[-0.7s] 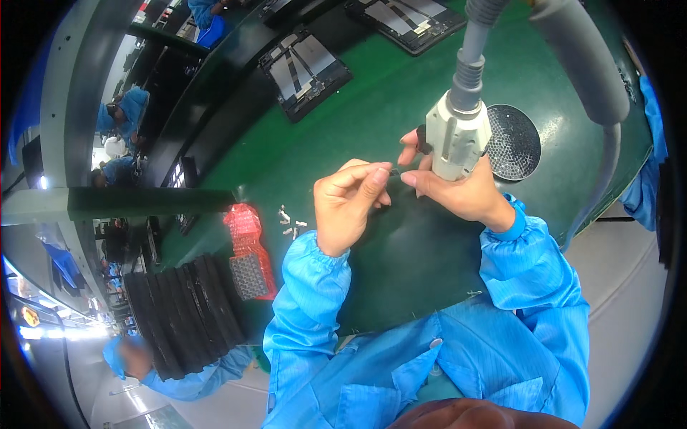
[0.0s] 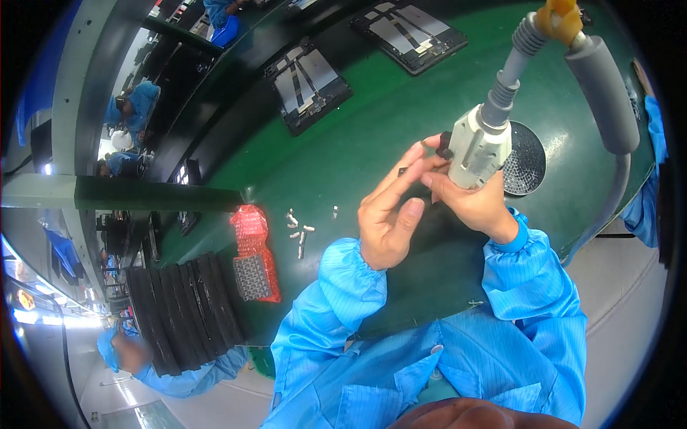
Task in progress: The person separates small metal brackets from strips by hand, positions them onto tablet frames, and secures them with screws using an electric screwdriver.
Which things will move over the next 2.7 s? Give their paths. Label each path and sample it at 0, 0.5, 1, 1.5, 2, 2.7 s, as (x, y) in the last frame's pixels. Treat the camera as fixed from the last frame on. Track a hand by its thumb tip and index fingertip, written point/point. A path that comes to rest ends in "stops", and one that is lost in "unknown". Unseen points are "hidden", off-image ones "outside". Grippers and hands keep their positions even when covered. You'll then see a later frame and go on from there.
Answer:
white electric screwdriver: (479, 145) (504, 129) (459, 149) (458, 151) (456, 153) (550, 102)
black tablet frame with silver panel: (410, 33) (410, 33) (410, 33) (387, 36) (375, 78) (428, 179)
small metal bracket: (403, 171) (383, 134) (367, 108) hidden hidden hidden
left hand: (416, 202)/(415, 156) (254, 395)/(322, 369) (390, 126)/(382, 104) (379, 83)/(375, 57) (387, 134)/(383, 106) (441, 263)/(435, 233)
right hand: (427, 177)/(429, 137) (442, 156)/(449, 118) (417, 190)/(424, 142) (408, 207)/(410, 169) (432, 176)/(436, 146) (520, 112)/(524, 86)

